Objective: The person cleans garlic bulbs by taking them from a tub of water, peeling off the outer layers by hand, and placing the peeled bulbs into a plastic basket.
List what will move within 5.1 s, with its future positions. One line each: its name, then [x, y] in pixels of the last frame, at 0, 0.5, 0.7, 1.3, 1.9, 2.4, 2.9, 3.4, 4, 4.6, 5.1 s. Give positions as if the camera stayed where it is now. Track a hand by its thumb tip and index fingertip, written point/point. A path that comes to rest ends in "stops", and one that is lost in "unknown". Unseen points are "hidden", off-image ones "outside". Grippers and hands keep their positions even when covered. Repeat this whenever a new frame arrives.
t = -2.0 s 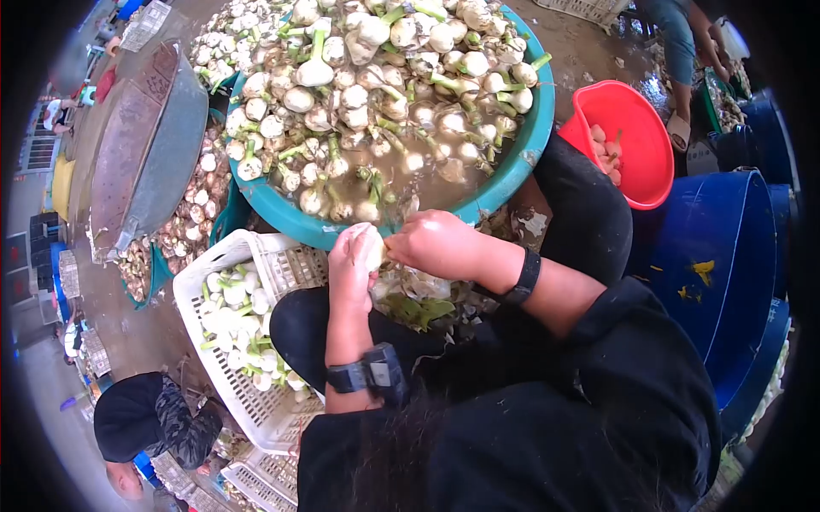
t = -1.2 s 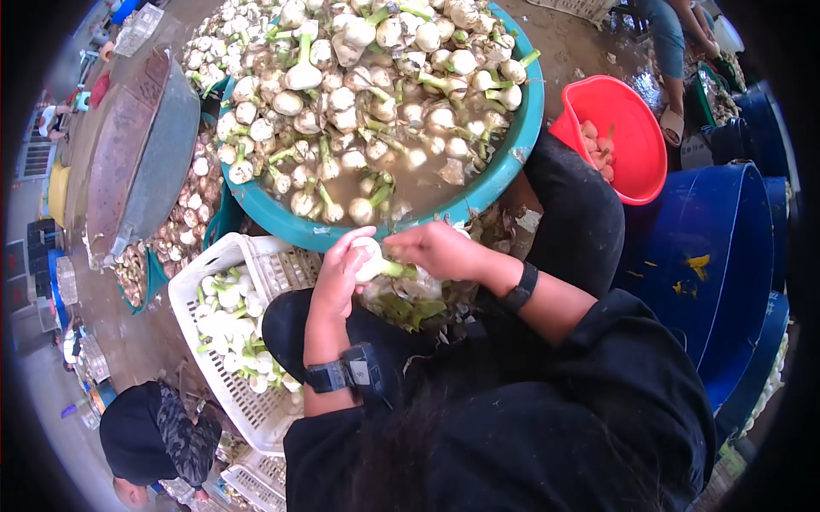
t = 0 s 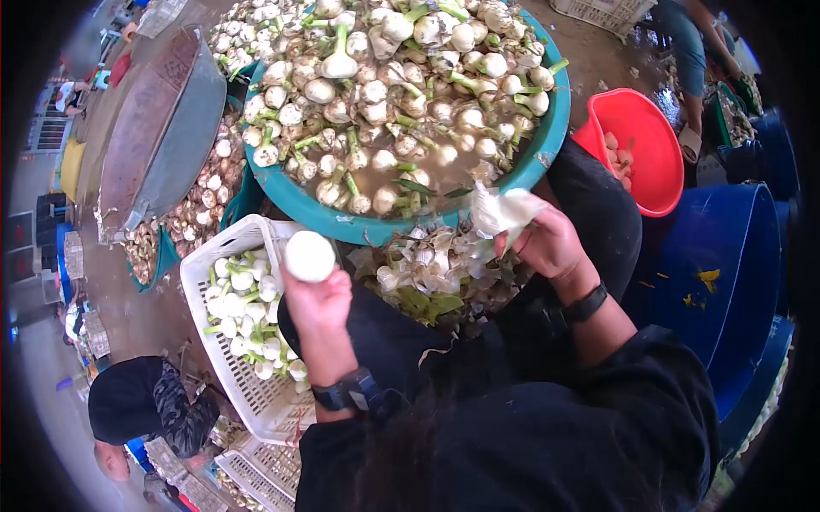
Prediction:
garlic bulb with green stem: hidden [380, 200] [364, 215] [394, 235] [334, 228] [291, 258] hidden hidden hidden hidden hidden
garlic bulb with green stem: hidden hidden hidden hidden [438, 180] [438, 180] [402, 189] [400, 230] [399, 226] [370, 254] [241, 322]
left hand: [285, 252]/[302, 238] [276, 249]/[267, 240] [344, 198]/[360, 206] [402, 237]/[399, 209] [303, 233]/[316, 227] [257, 262]/[269, 255] [331, 222]/[326, 214] [379, 206]/[395, 202] [386, 231]/[378, 215] [333, 226]/[337, 233] [210, 316]/[208, 316]
right hand: [533, 199]/[501, 193] [386, 194]/[398, 192] [384, 214]/[391, 219] [409, 222]/[423, 229] [466, 255]/[446, 229] [464, 295]/[448, 283] [409, 189]/[425, 196] [419, 229]/[411, 252] [428, 220]/[419, 230] [397, 267]/[392, 247] [442, 188]/[441, 179]

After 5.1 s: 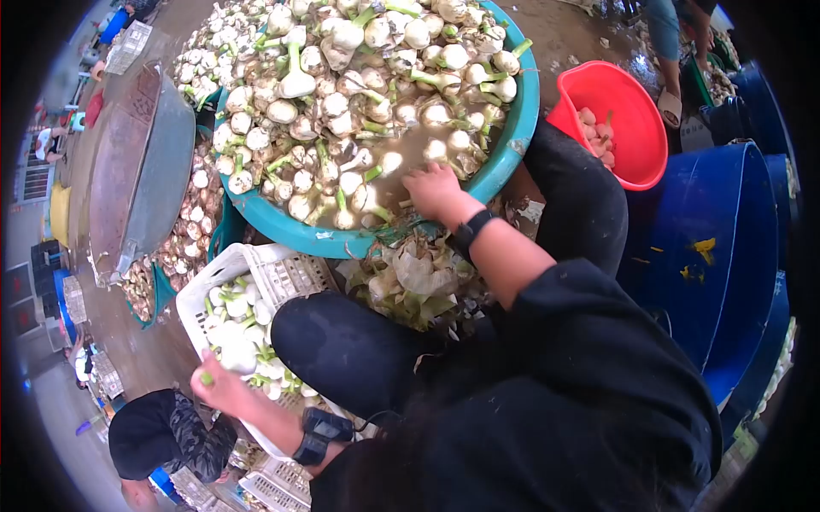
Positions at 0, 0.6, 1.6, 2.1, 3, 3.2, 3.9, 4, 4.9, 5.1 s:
garlic bulb with green stem: hidden [368, 267] [378, 258] [385, 254] hidden hidden hidden hidden hidden hidden
garlic bulb with green stem: hidden [433, 162] [433, 162] [433, 162] [434, 162] [372, 222] [388, 253] [386, 242] [348, 255] [373, 254]
left hand: [206, 351]/[205, 350] [333, 237]/[356, 245] [358, 258]/[362, 250] [351, 241]/[360, 239] [352, 222]/[362, 221] [340, 211]/[365, 212] [397, 259]/[387, 226] [388, 255]/[393, 234] [317, 244]/[330, 251] [339, 236]/[348, 241]
right hand: [416, 191]/[415, 182] [396, 261]/[402, 257] [408, 255]/[403, 259] [481, 225]/[458, 223] [431, 172]/[444, 170] [389, 218]/[401, 224] [395, 230]/[406, 239] [393, 228]/[401, 242] [410, 273]/[406, 268] [388, 226]/[390, 238]

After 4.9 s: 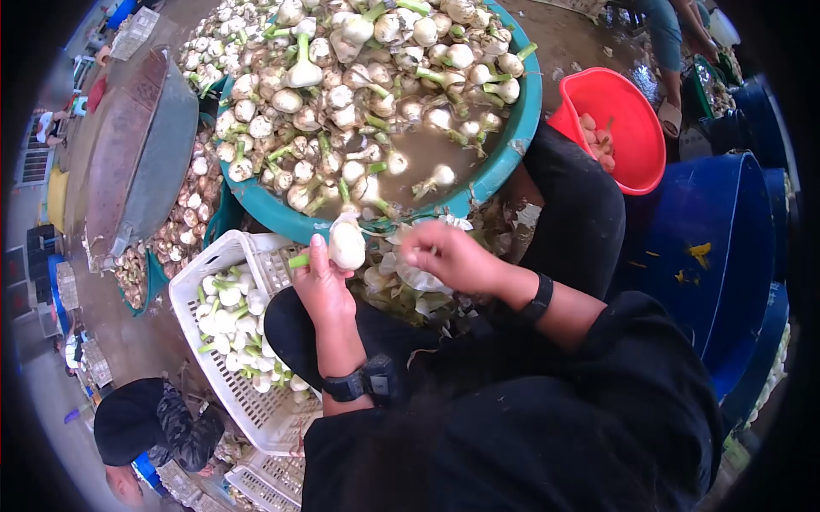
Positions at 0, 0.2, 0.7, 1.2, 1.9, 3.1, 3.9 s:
garlic bulb with green stem: [346, 244] [373, 243] [343, 235] [354, 243] [323, 249] hidden hidden
garlic bulb with green stem: [443, 174] [443, 174] [443, 174] [443, 174] [443, 174] [386, 240] [311, 258]
left hand: [316, 231]/[329, 238] [339, 223]/[348, 228] [341, 239]/[335, 260] [356, 251]/[343, 266] [298, 243]/[312, 240] [366, 227]/[376, 213] [298, 247]/[316, 238]
right hand: [408, 263]/[404, 258] [389, 214]/[391, 226] [387, 235]/[380, 233] [402, 245]/[406, 245] [439, 269]/[439, 267] [396, 228]/[394, 242] [445, 209]/[423, 207]

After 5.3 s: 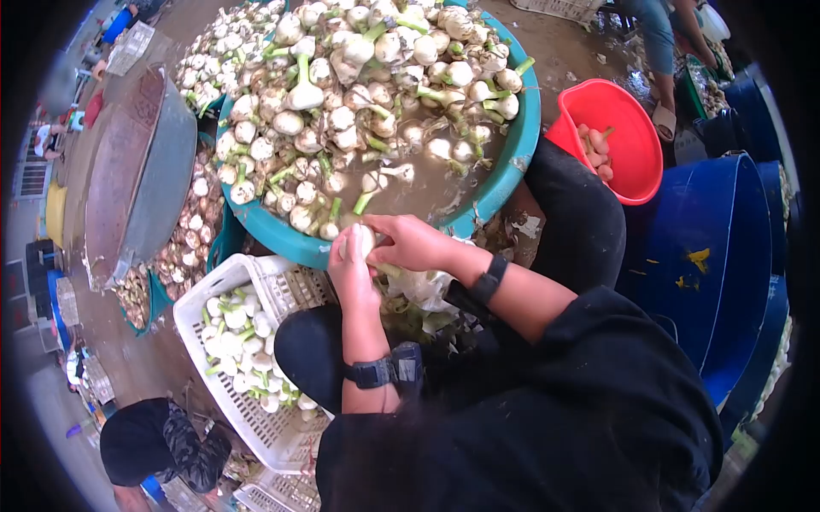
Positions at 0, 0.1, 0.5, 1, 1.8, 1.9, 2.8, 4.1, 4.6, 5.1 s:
garlic bulb with green stem: [363, 242] [360, 242] [374, 250] [361, 248] [309, 285] [292, 303] hidden hidden hidden hidden
left hand: [348, 225]/[352, 226] [358, 227]/[351, 226] [347, 242]/[360, 225] [338, 253]/[345, 243] [249, 276]/[278, 286] [230, 293]/[256, 298] [363, 243]/[379, 249] [346, 267]/[354, 257] [341, 258]/[345, 246] [370, 236]/[366, 224]
right hand: [375, 260]/[367, 249] [381, 259]/[383, 256] [395, 239]/[391, 260] [414, 256]/[399, 255] [413, 306]/[411, 297] [441, 296]/[440, 288] [392, 276]/[400, 274] [504, 207]/[482, 201] [414, 294]/[428, 289] [439, 161]/[455, 156]

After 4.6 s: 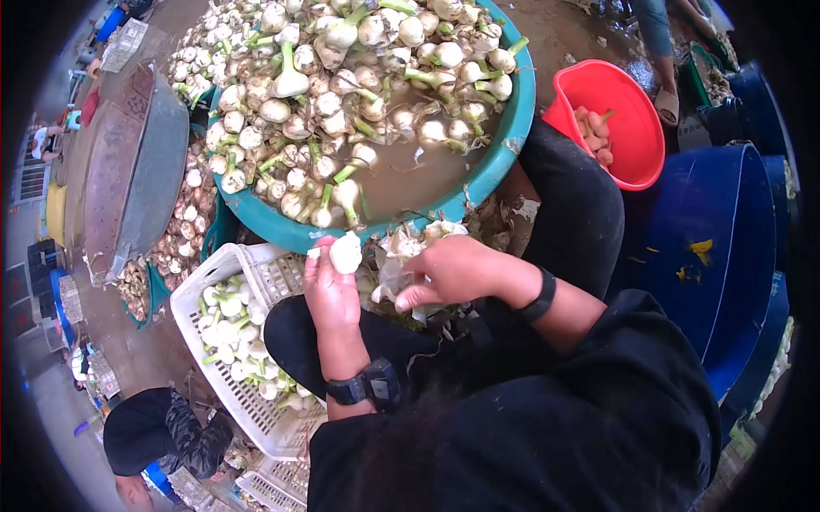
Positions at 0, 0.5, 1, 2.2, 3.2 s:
garlic bulb with green stem: [433, 132] [433, 134] [362, 236] [336, 242] [220, 375]
left hand: [324, 245]/[329, 232] [353, 222]/[350, 209] [346, 213]/[356, 209] [311, 252]/[315, 244] [193, 374]/[198, 366]
right hand: [395, 281]/[412, 276] [429, 144]/[446, 138] [386, 249]/[396, 246] [424, 257]/[421, 238] [423, 171]/[450, 158]

